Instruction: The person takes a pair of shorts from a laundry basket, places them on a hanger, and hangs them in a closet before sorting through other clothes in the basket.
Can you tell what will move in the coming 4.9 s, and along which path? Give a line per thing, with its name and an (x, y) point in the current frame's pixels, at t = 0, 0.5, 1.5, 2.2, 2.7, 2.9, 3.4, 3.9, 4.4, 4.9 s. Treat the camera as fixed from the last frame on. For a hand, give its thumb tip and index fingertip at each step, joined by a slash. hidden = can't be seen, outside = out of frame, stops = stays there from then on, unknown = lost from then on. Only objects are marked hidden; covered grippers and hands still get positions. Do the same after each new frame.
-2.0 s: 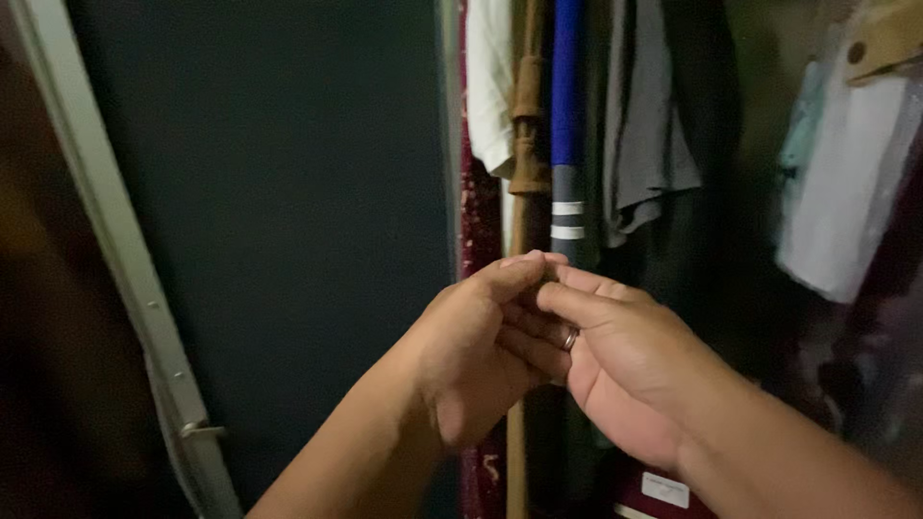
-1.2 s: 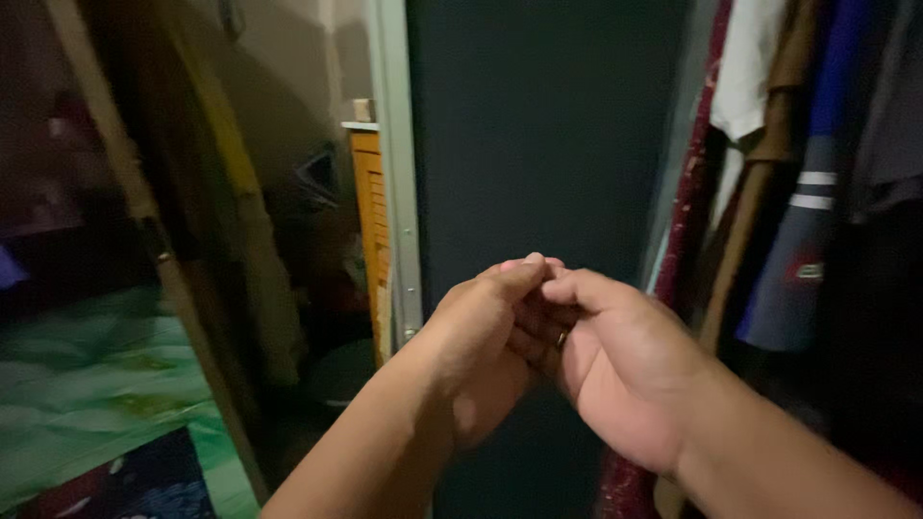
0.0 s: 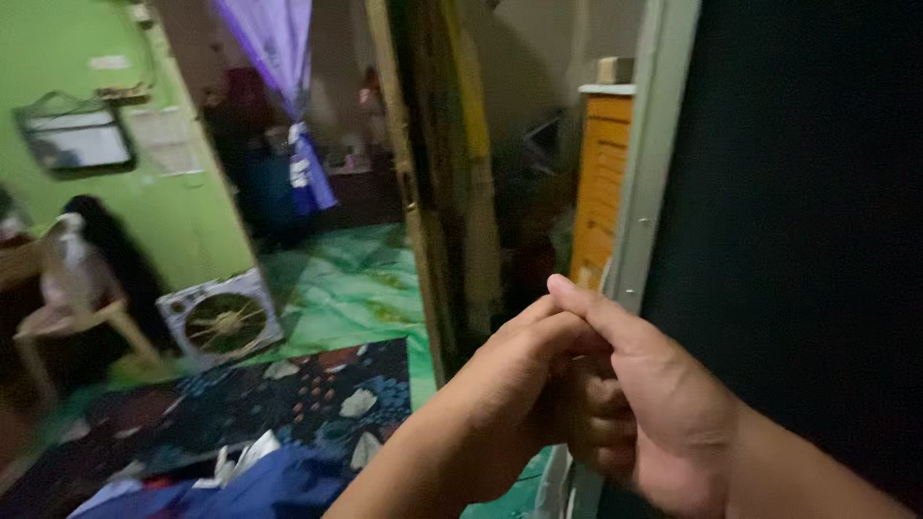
left hand: (591, 322)/(596, 328) (512, 363)/(507, 333) (354, 440)/(364, 391) (231, 407)/(263, 399) (184, 440)/(207, 449) (144, 463)/(167, 469) outside/(160, 506) outside outside outside
right hand: (586, 291)/(608, 357) (474, 328)/(494, 364) (287, 406)/(290, 442) (236, 413)/(179, 463) (199, 448)/(134, 518) (147, 462)/outside outside outside outside outside

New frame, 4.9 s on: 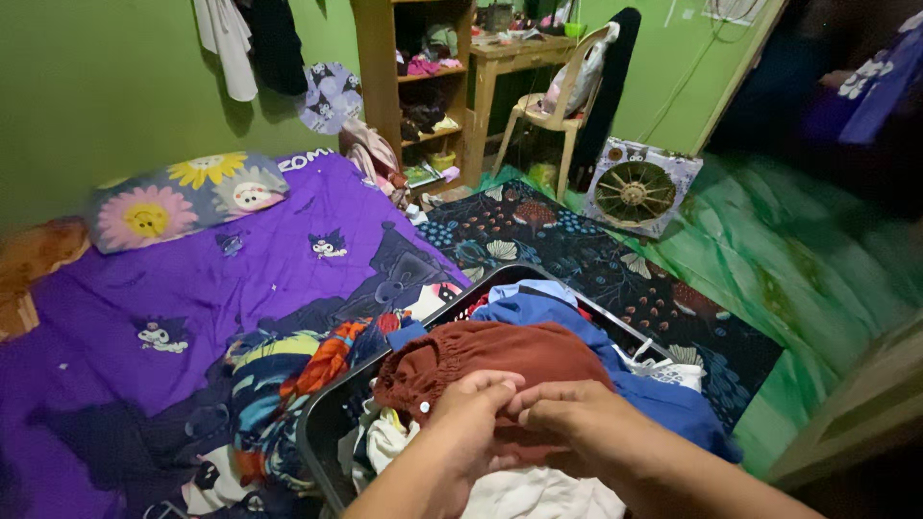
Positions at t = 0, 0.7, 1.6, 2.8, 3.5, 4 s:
rust-red shorts: (493, 368) (493, 368) (489, 370) (557, 370) (564, 417) (559, 414)
left hand: (505, 386)/(521, 383) (444, 398)/(459, 392) (449, 408)/(449, 396) (487, 419)/(466, 361) (411, 256)/(428, 263) (398, 296)/(374, 249)
right hand: (526, 415)/(507, 414) (479, 421)/(464, 422) (519, 426)/(498, 419) (639, 210)/(610, 205) (590, 355)/(586, 317) (654, 340)/(649, 322)

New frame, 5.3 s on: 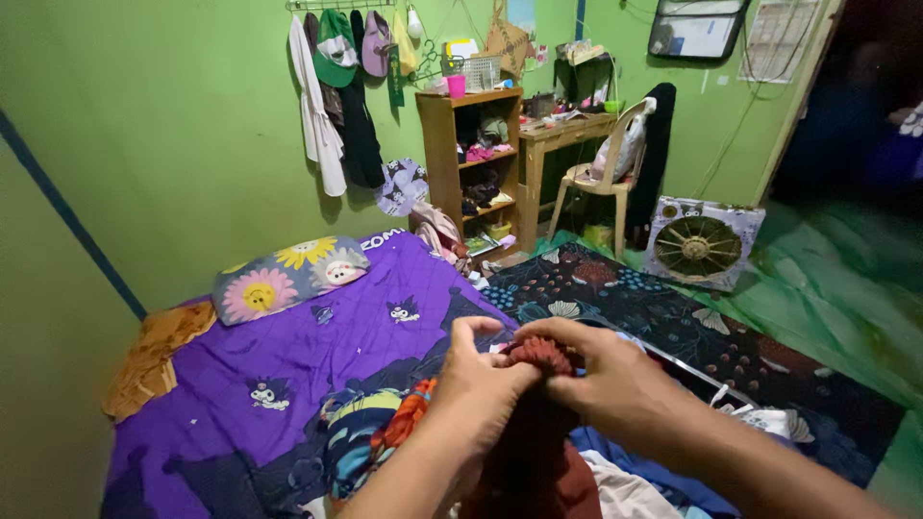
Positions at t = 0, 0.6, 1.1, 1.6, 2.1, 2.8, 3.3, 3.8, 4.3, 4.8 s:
rust-red shorts: (534, 447) (509, 453) (430, 495) outside outside outside outside outside outside outside
left hand: (536, 369)/(504, 328) (402, 476)/(401, 442) (300, 459)/(359, 439) (291, 484)/(278, 444) (226, 505)/(249, 487) outside outside outside outside outside
right hand: (541, 390)/(518, 348) (560, 332)/(534, 312) (482, 418)/(505, 409) (464, 467)/(472, 476) (434, 454)/(456, 435) outside outside outside outside outside

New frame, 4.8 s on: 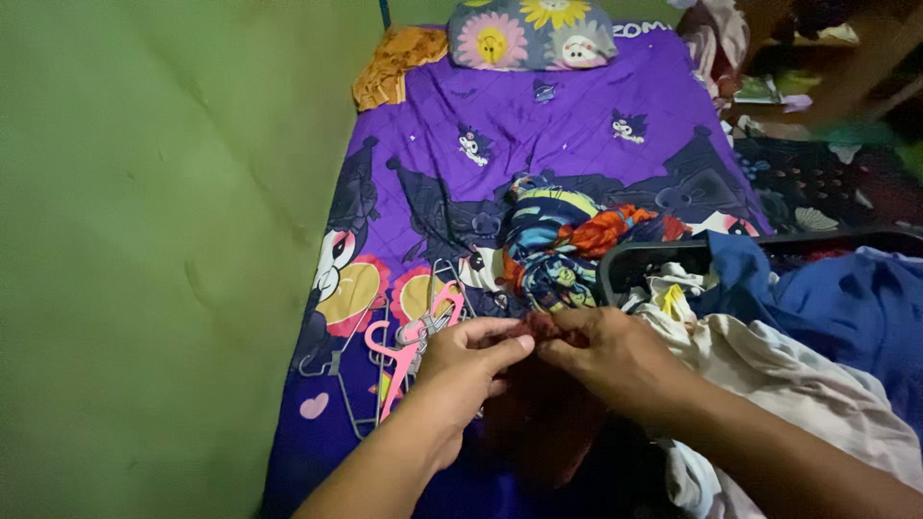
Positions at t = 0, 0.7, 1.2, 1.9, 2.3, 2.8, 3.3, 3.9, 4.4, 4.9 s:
rust-red shorts: (537, 407) (519, 375) (503, 358) (511, 339) (506, 335) (505, 334) (509, 332) (514, 328) (552, 315) (644, 287)
gray plastic hanger: (444, 310) (444, 310) (444, 310) (444, 310) (444, 310) (444, 310) (472, 238) (447, 214) (475, 148) (612, 47)
left hand: (526, 343)/(524, 332) (497, 331)/(505, 318) (476, 309)/(483, 302) (485, 292)/(489, 297) (478, 300)/(480, 302) (472, 302)/(466, 292) (466, 283)/(461, 276) (469, 279)/(471, 278) (480, 252)/(473, 251) (543, 216)/(535, 214)
right hand: (539, 344)/(537, 333) (529, 346)/(530, 336) (511, 335)/(523, 325) (525, 311)/(537, 308) (529, 306)/(545, 320) (539, 297)/(549, 309) (535, 285)/(543, 285) (532, 292)/(527, 287) (594, 290)/(570, 265) (699, 234)/(667, 211)

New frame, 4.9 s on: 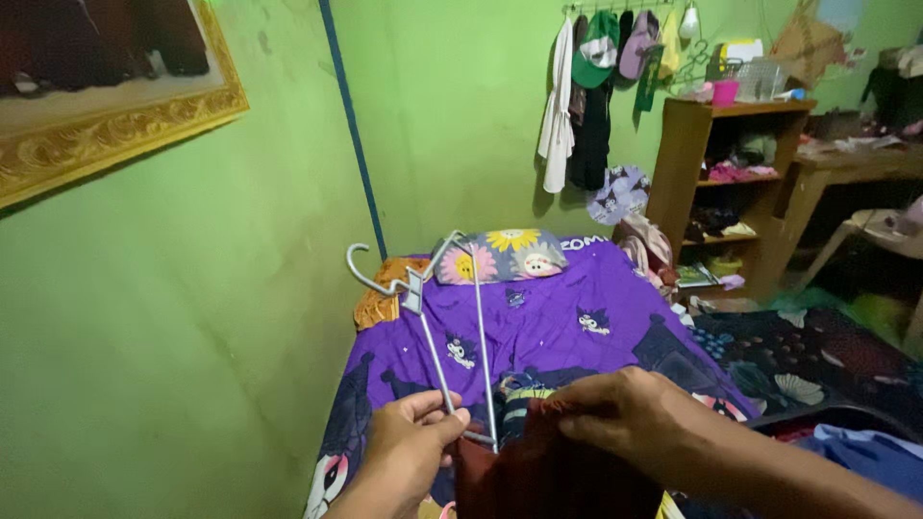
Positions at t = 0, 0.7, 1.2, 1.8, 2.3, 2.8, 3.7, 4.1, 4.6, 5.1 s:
rust-red shorts: (548, 476) (555, 451) (578, 445) (540, 444) (594, 441) (534, 452) (499, 490) (412, 500) (418, 496) (386, 490)
gray plastic hanger: (453, 329) (466, 265) (426, 201) (533, 168) (530, 208) (465, 199) (570, 247) (592, 273) (578, 296) (566, 340)
left hand: (465, 412)/(462, 408) (466, 357)/(465, 345) (431, 276)/(437, 279) (489, 262)/(494, 283) (503, 278)/(514, 290) (498, 269)/(520, 299) (506, 311)/(509, 321) (481, 338)/(489, 341) (469, 350)/(474, 355) (429, 267)/(450, 271)
right hand: (565, 430)/(546, 409) (557, 363)/(538, 336) (597, 393)/(561, 382) (500, 340)/(488, 271) (524, 339)/(513, 321) (541, 375)/(505, 331) (565, 326)/(567, 326) (573, 279)/(615, 200) (562, 231)/(609, 241) (545, 278)/(569, 287)

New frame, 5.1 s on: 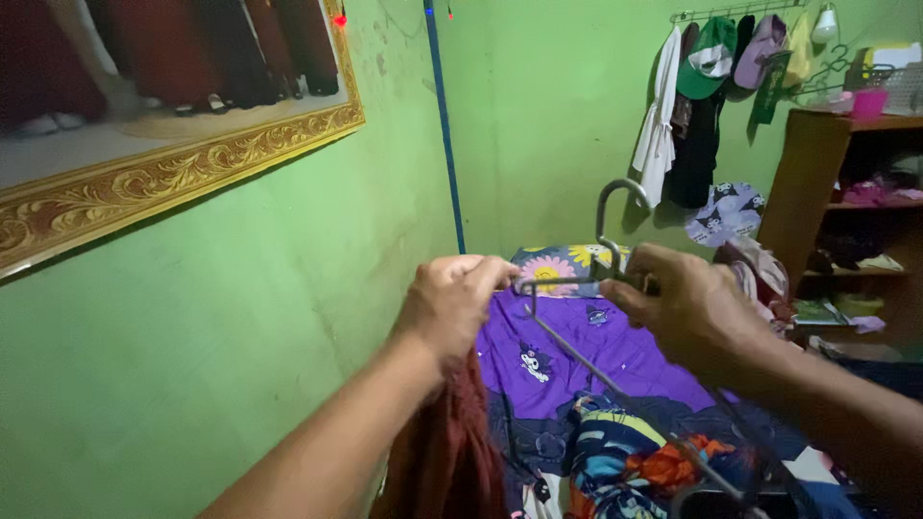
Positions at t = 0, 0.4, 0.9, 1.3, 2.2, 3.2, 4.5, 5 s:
rust-red shorts: (450, 447) (515, 440) (540, 437) (529, 446) (557, 417) (406, 413) (489, 448) (502, 450)
gray plastic hanger: (620, 346) (615, 390) (612, 393) (621, 388) (619, 410) (604, 369) (624, 383) (615, 347)
left hand: (503, 266)/(519, 274) (488, 232)/(527, 266) (525, 242)/(528, 263) (564, 344)/(554, 325) (584, 340)/(586, 339) (423, 289)/(413, 309) (519, 336)/(517, 322) (513, 320)/(519, 302)
right hand: (604, 289)/(627, 301) (538, 344)/(545, 287) (540, 341)/(531, 270) (555, 320)/(542, 280) (555, 367)/(542, 314) (595, 284)/(581, 296) (606, 299)/(603, 314) (650, 321)/(660, 278)

